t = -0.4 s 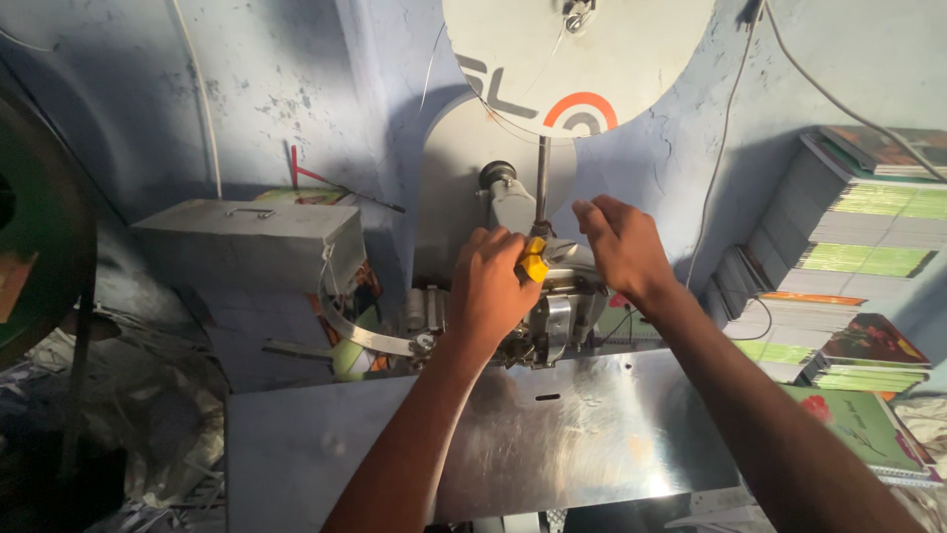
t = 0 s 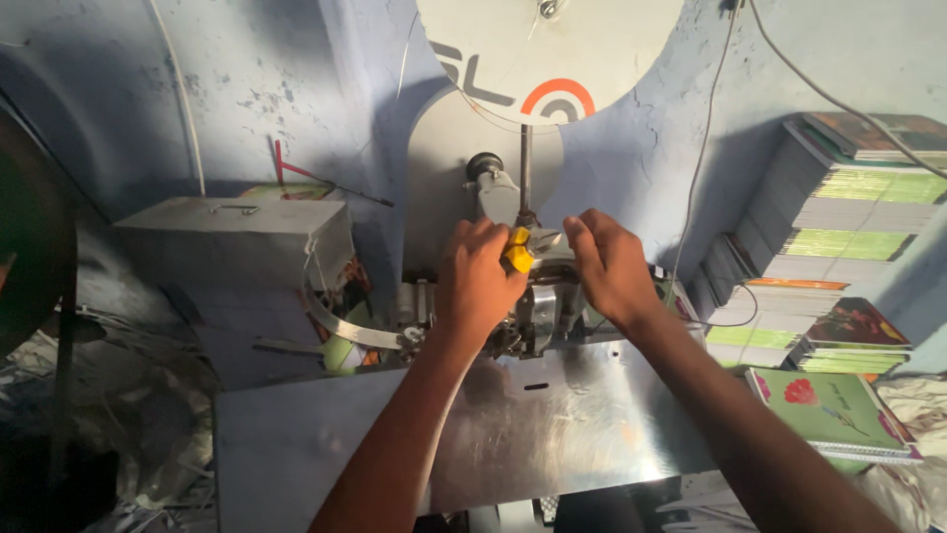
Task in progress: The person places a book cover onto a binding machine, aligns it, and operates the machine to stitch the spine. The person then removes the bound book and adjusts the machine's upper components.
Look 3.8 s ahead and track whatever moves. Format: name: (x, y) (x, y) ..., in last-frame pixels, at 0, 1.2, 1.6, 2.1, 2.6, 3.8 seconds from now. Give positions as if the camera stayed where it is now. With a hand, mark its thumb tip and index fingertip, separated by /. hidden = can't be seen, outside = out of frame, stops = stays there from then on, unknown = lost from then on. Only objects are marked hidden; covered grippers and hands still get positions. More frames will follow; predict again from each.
yellow-handled pliers: (519, 250) (516, 250) (516, 247) (519, 243) (515, 244) (473, 397)
left hand: (517, 264)/(507, 248) (517, 259)/(504, 245) (516, 256)/(505, 244) (516, 257)/(506, 240) (513, 255)/(504, 238) (493, 399)/(492, 393)
right hand: (573, 222)/(576, 243) (577, 273)/(565, 251) (578, 275)/(567, 250) (578, 300)/(571, 265) (580, 301)/(571, 267) (587, 295)/(578, 264)

